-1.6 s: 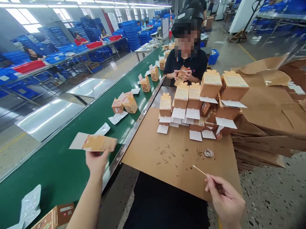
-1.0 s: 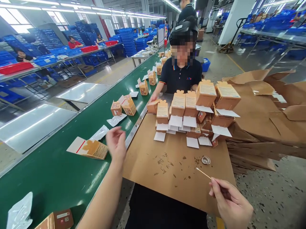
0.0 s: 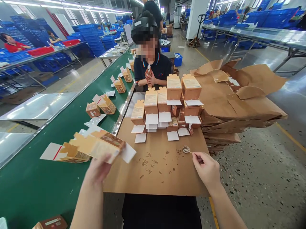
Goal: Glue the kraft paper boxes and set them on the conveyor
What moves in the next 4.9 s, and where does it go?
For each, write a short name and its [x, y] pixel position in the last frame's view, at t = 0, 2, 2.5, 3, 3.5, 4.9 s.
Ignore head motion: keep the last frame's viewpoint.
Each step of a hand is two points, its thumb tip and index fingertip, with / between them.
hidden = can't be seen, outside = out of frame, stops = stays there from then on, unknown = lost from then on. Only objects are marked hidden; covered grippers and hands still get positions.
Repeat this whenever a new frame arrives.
cotton swab glue applicator: [191, 153] [171, 160] [193, 158] [202, 163] [190, 151] [175, 171]
kraft paper box: [105, 145] [48, 187] [101, 111] stops
kraft paper box: [139, 112] [139, 112] [139, 112] [129, 114] [144, 154] [128, 165]
left hand: [110, 149]/[109, 140] [88, 178]/[69, 179] [109, 139]/[110, 138] [127, 119]/[129, 118] [148, 164]/[142, 154] [139, 170]/[130, 161]
right hand: [193, 152]/[191, 156] [175, 163]/[177, 164] [199, 164]/[198, 165] [209, 168]/[206, 169] [193, 151]/[192, 155] [181, 174]/[181, 177]

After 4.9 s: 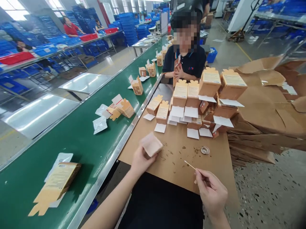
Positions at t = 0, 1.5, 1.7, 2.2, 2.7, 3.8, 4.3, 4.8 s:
cotton swab glue applicator: [191, 166] [219, 162] [217, 158] [208, 152] [173, 161] [190, 161] [197, 159] [211, 155]
kraft paper box: [151, 145] [142, 79] stops
kraft paper box: [154, 105] [154, 104] [139, 107] [161, 139] [161, 141] [99, 137] [124, 103] [124, 103]
kraft paper box: hidden hidden hidden hidden [153, 103] [153, 103] [153, 103] [133, 114]
left hand: [154, 155]/[148, 144] [155, 105]/[149, 105] [144, 113]/[138, 110] [163, 147]/[157, 138] [165, 150]/[158, 140] [114, 142]/[96, 140] [144, 107]/[141, 106] [136, 118]/[135, 116]
right hand: [197, 171]/[195, 173] [227, 170]/[223, 171] [225, 164]/[220, 165] [211, 157]/[207, 159] [176, 160]/[172, 165] [196, 166]/[195, 169] [203, 165]/[201, 167] [219, 160]/[214, 162]

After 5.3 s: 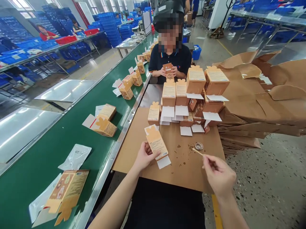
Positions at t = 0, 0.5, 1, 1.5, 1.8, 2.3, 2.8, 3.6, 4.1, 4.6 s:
cotton swab glue applicator: [198, 153] [172, 167] [185, 166] [186, 164] [186, 160] [199, 160] [212, 160] [174, 165] [181, 163] [184, 164]
kraft paper box: [157, 142] [156, 144] [161, 156] [101, 144] [94, 138] [116, 111] stops
kraft paper box: hidden hidden [144, 104] [144, 104] [144, 104] [144, 104] [120, 131] [157, 144] [160, 149] [147, 151]
left hand: [160, 152]/[152, 145] [161, 156]/[152, 145] [164, 166]/[160, 153] [115, 146]/[101, 144] [111, 142]/[95, 139] [140, 110]/[137, 109] [130, 134]/[126, 127] [164, 152]/[154, 141] [167, 159]/[156, 146] [156, 157]/[144, 147]
right hand: [203, 157]/[200, 159] [175, 166]/[171, 171] [192, 169]/[189, 173] [191, 168]/[190, 171] [192, 165]/[191, 167] [205, 166]/[205, 168] [221, 166]/[218, 167] [180, 166]/[177, 171] [187, 165]/[183, 168] [191, 168]/[189, 171]

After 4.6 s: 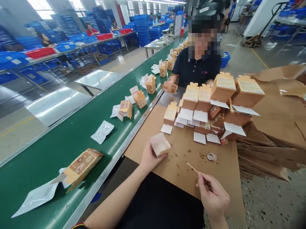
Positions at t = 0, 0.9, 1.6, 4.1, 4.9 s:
cotton swab glue applicator: [193, 169] [212, 171] [218, 163] [193, 163] [215, 173]
kraft paper box: [160, 145] [152, 82] stops
kraft paper box: [170, 87] [170, 87] [147, 115] [108, 134] [140, 96]
left hand: [164, 154]/[155, 142] [140, 120]/[134, 115] [148, 121]/[141, 111] [119, 137]/[103, 134] [160, 100]/[157, 99]
right hand: [200, 175]/[197, 177] [219, 178]/[218, 179] [227, 169]/[220, 171] [200, 168]/[199, 171] [222, 181]/[218, 182]

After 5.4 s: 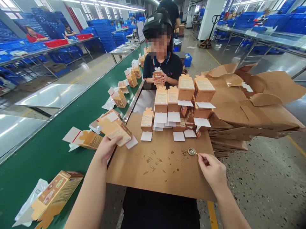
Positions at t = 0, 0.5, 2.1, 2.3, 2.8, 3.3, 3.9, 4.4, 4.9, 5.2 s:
cotton swab glue applicator: [196, 153] [166, 168] [172, 162] [179, 162] [191, 166] [203, 159] [189, 158] [165, 171] [174, 173] [180, 171]
kraft paper box: [116, 129] [143, 152] [46, 181] [96, 129] stops
kraft paper box: hidden hidden [137, 114] [137, 114] [137, 114] [115, 129] [151, 150] [151, 151] [154, 160] [79, 163]
left hand: [124, 134]/[121, 130] [149, 157]/[143, 149] [85, 173]/[62, 177] [83, 179]/[53, 187] [132, 112]/[129, 109] [117, 134]/[113, 131] [154, 159]/[146, 149] [156, 160]/[149, 150] [160, 170]/[152, 158] [107, 158]/[90, 158]
right hand: [199, 154]/[197, 158] [173, 169]/[170, 173] [178, 167]/[179, 168] [185, 166]/[186, 167] [197, 172]/[196, 172] [211, 164]/[207, 167] [193, 162]/[190, 164] [168, 170]/[164, 175] [181, 176]/[179, 180] [186, 176]/[187, 179]

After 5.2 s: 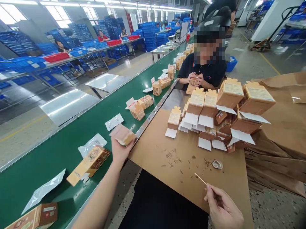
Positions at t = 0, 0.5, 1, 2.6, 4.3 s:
cotton swab glue applicator: [201, 179] [217, 183] [225, 182] [192, 176] [236, 194]
kraft paper box: [124, 135] [127, 120] stops
kraft paper box: [175, 118] [175, 118] hidden [174, 156] [125, 126]
left hand: [135, 140]/[123, 135] [135, 131]/[123, 126] unknown
right hand: [208, 186]/[206, 190] [223, 190]/[221, 191] [234, 190]/[229, 191] [200, 181]/[195, 184] [245, 206]/[240, 204]

